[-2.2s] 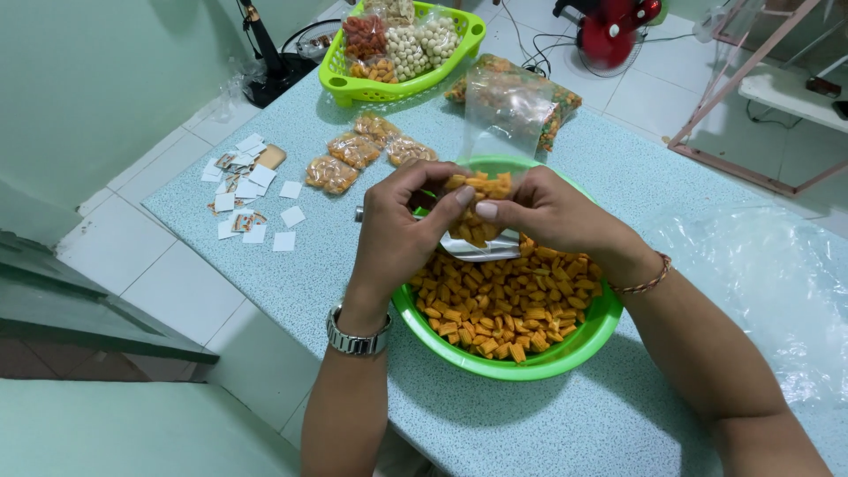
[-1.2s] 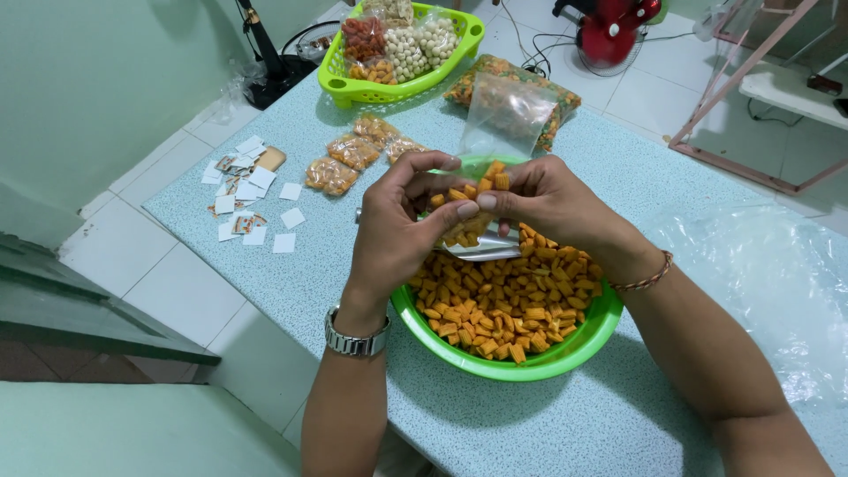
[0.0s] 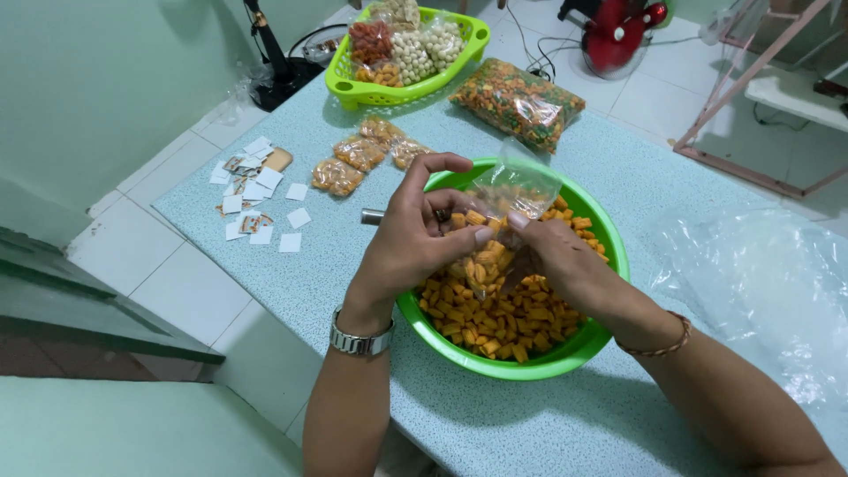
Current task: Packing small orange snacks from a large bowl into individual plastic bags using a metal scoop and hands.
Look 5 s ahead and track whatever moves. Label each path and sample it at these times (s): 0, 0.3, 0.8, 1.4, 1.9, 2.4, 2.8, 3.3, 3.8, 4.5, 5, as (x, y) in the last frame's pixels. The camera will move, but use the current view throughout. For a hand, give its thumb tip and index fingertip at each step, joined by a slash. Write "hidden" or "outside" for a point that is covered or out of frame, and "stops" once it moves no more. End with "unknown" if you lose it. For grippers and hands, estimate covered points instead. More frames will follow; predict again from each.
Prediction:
small clear plastic bag of orange snacks: (490, 238) (490, 230) (484, 241) (483, 252) (484, 253) (483, 260) (484, 259) (478, 262) (476, 265) (477, 268) (492, 222)
left hand: (486, 238)/(464, 167) (491, 227)/(470, 174) (495, 245)/(483, 175) (493, 243)/(489, 181) (494, 226)/(509, 188) (502, 248)/(520, 191) (497, 230)/(509, 203) (491, 235)/(504, 188) (494, 238)/(502, 179) (495, 242)/(509, 194) (492, 224)/(487, 143)
right hand: (508, 210)/(474, 266) (513, 227)/(491, 254) (502, 238)/(488, 229) (509, 240)/(499, 261) (503, 249)/(487, 216) (507, 234)/(485, 228) (504, 242)/(483, 231) (502, 239)/(483, 238) (517, 208)/(504, 226) (528, 199)/(502, 224) (476, 276)/(479, 261)

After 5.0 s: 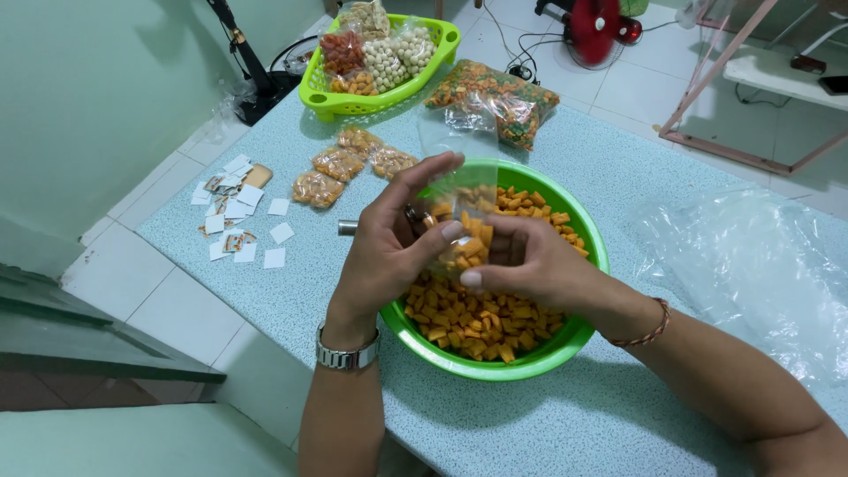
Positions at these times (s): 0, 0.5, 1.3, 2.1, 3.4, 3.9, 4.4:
small clear plastic bag of orange snacks: (461, 225) (476, 196) (471, 205) (472, 222) (461, 234) stops
left hand: (460, 227)/(449, 147) (465, 233)/(440, 153) (468, 233)/(462, 189) (449, 201)/(450, 190) (442, 207)/(434, 178) (457, 219)/(443, 186) (422, 193)/(423, 192)
right hand: (449, 280)/(454, 264) (475, 243)/(466, 207) (480, 235)/(470, 204) (495, 216)/(475, 192) (475, 269)/(461, 212) (473, 267)/(459, 210) (475, 262)/(462, 210)

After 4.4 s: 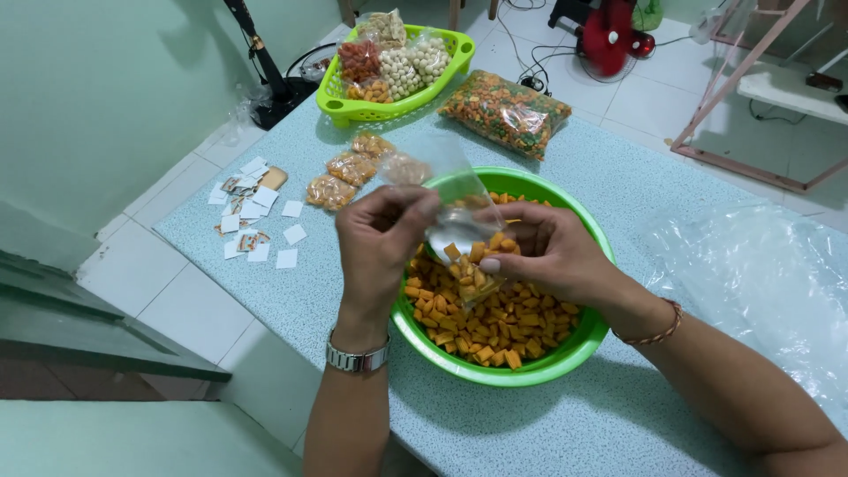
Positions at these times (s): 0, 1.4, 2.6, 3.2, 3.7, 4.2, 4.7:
small clear plastic bag of orange snacks: (470, 245) (456, 268) (486, 214) (488, 207) (484, 207) (482, 223) (480, 241)
left hand: (436, 198)/(437, 198) (444, 201)/(447, 198) (497, 256)/(465, 176) (496, 258)/(485, 197) (491, 243)/(480, 195) (483, 234)/(482, 189) (449, 220)/(472, 223)
right hand: (486, 268)/(474, 217) (484, 297)/(467, 263) (495, 251)/(492, 208) (491, 246)/(487, 202) (492, 242)/(485, 203) (501, 224)/(484, 185) (518, 218)/(494, 212)

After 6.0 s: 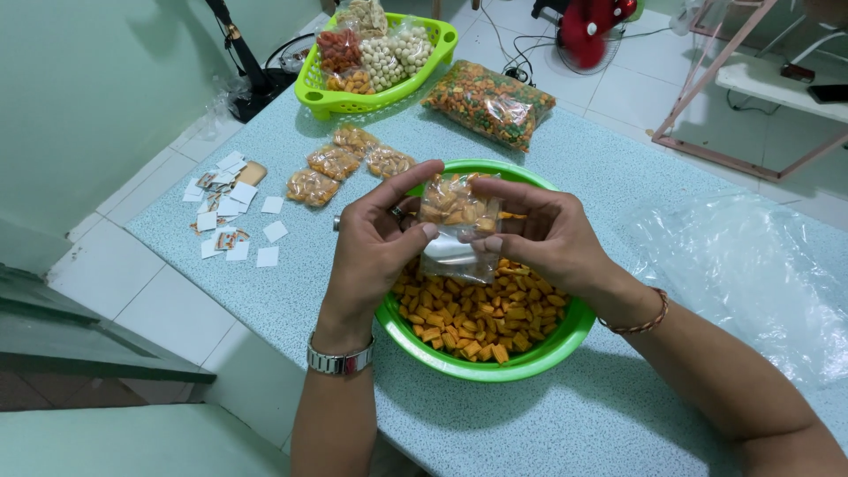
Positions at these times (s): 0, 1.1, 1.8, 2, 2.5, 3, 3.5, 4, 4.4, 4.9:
small clear plastic bag of orange snacks: (458, 219) (469, 214) (475, 207) (477, 208) (468, 215) (465, 220) (471, 212) stops
left hand: (445, 236)/(445, 156) (460, 233)/(457, 168) (460, 248)/(451, 179) (455, 236)/(450, 184) (447, 213)/(443, 192) (461, 230)/(450, 181) (455, 231)/(460, 199) (469, 236)/(463, 207) (466, 241)/(461, 211) (459, 234)/(459, 202)
right hand: (488, 245)/(471, 181) (477, 244)/(481, 170) (486, 236)/(489, 174) (491, 229)/(483, 182) (496, 205)/(472, 194) (487, 218)/(485, 164) (475, 244)/(469, 187) (473, 240)/(469, 218) (477, 242)/(473, 197) (477, 244)/(489, 154)

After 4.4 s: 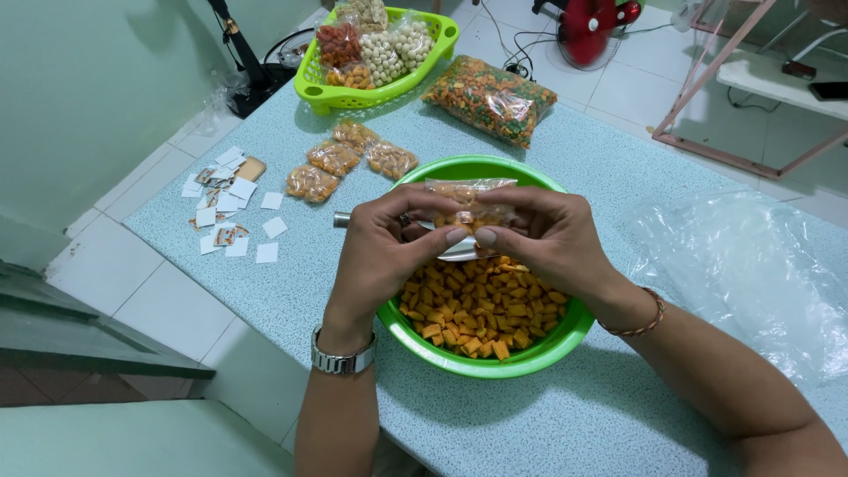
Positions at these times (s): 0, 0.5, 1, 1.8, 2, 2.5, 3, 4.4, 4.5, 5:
left hand: (467, 237)/(462, 207) (460, 230)/(460, 198) (463, 232)/(468, 213) (458, 229)/(467, 199) (457, 226)/(471, 200) (453, 215)/(466, 195) (459, 229)/(469, 198) (444, 209)/(431, 165) (444, 208)/(429, 164) (453, 208)/(449, 160)
right hand: (477, 238)/(474, 193) (478, 240)/(490, 149) (485, 220)/(487, 157) (490, 216)/(480, 199) (482, 222)/(477, 185) (479, 233)/(469, 201) (478, 243)/(470, 200) (490, 213)/(478, 186) (490, 219)/(482, 179) (485, 219)/(478, 180)

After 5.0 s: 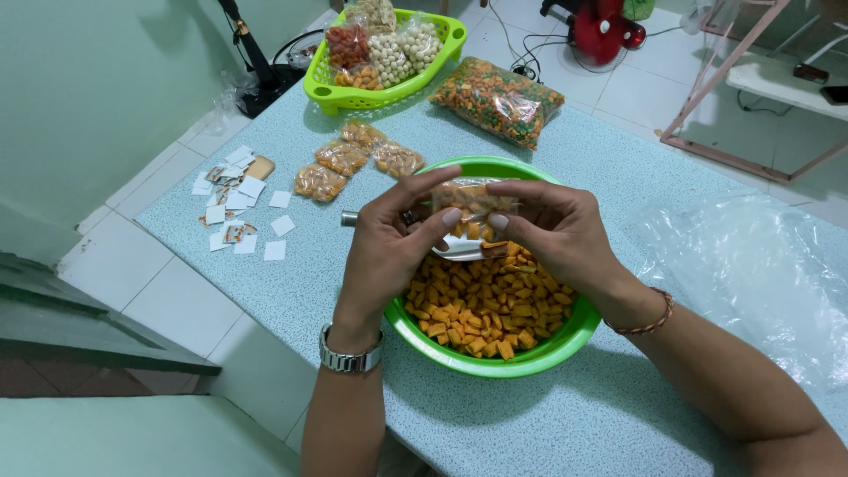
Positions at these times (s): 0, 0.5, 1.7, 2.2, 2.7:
small clear plastic bag of orange snacks: (473, 208) (446, 187) (352, 168) (364, 173) (365, 170)
left hand: (460, 208)/(457, 161) (422, 198)/(420, 165) (377, 176)/(384, 181) (395, 207)/(397, 191) (397, 197)/(391, 198)
right hand: (491, 220)/(485, 181) (502, 221)/(521, 135) (495, 232)/(486, 170) (493, 231)/(482, 177) (526, 207)/(518, 179)

